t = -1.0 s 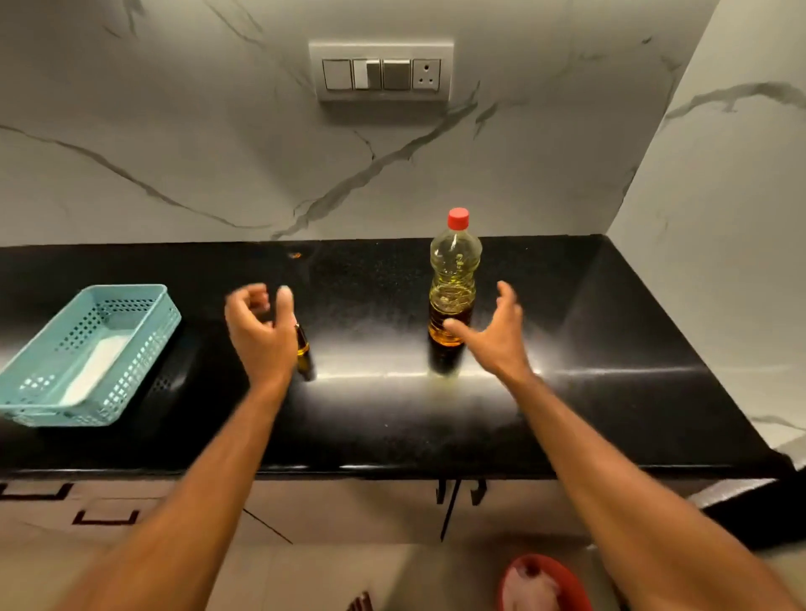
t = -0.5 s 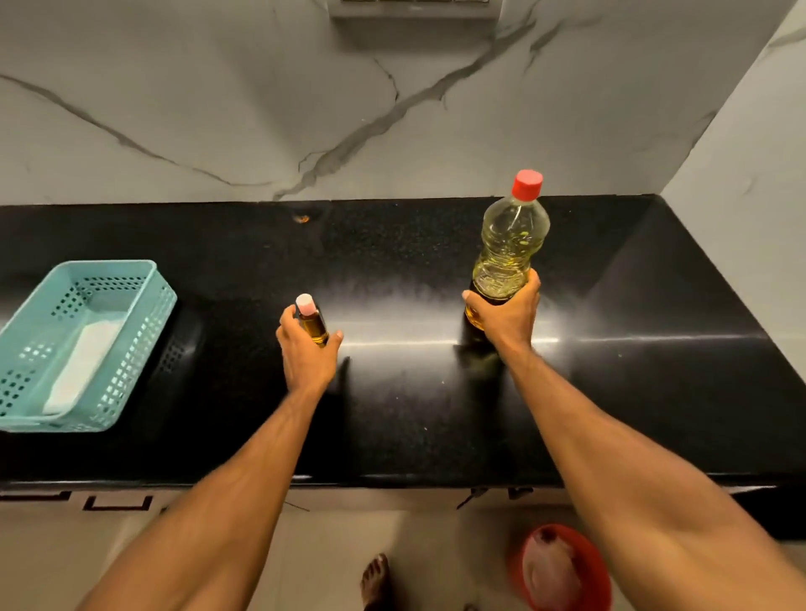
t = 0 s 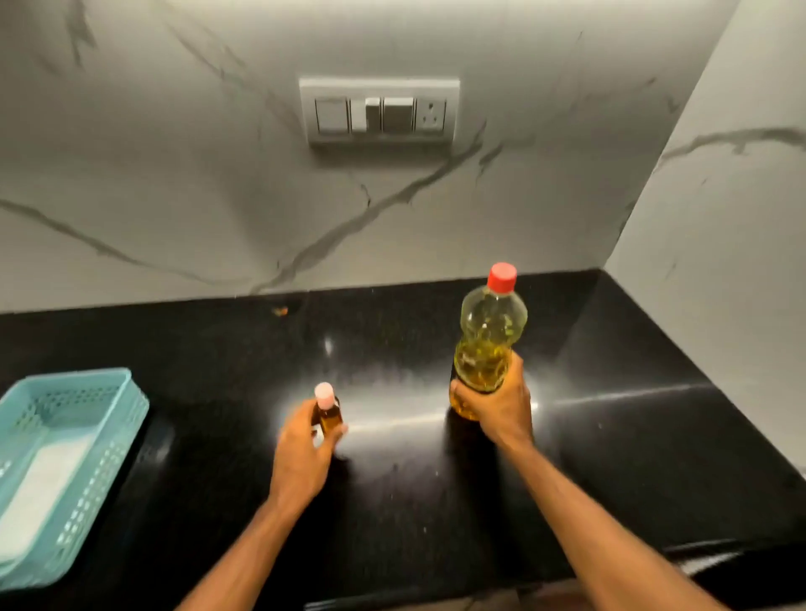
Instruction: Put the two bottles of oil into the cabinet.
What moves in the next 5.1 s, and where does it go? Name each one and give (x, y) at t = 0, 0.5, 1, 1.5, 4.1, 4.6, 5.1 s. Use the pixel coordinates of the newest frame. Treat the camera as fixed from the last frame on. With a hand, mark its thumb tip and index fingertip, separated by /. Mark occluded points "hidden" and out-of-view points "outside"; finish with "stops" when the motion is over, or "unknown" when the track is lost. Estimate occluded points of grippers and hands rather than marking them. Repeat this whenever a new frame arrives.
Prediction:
large oil bottle with red cap: (487, 344) (757, 47) hidden outside outside stops
small oil bottle with pink cap: (329, 411) (473, 24) outside outside outside stops
left hand: (347, 431)/(336, 411) (512, 121)/(491, 45) outside outside unknown
right hand: (453, 384)/(491, 350) (610, 227)/(659, 123) outside outside unknown

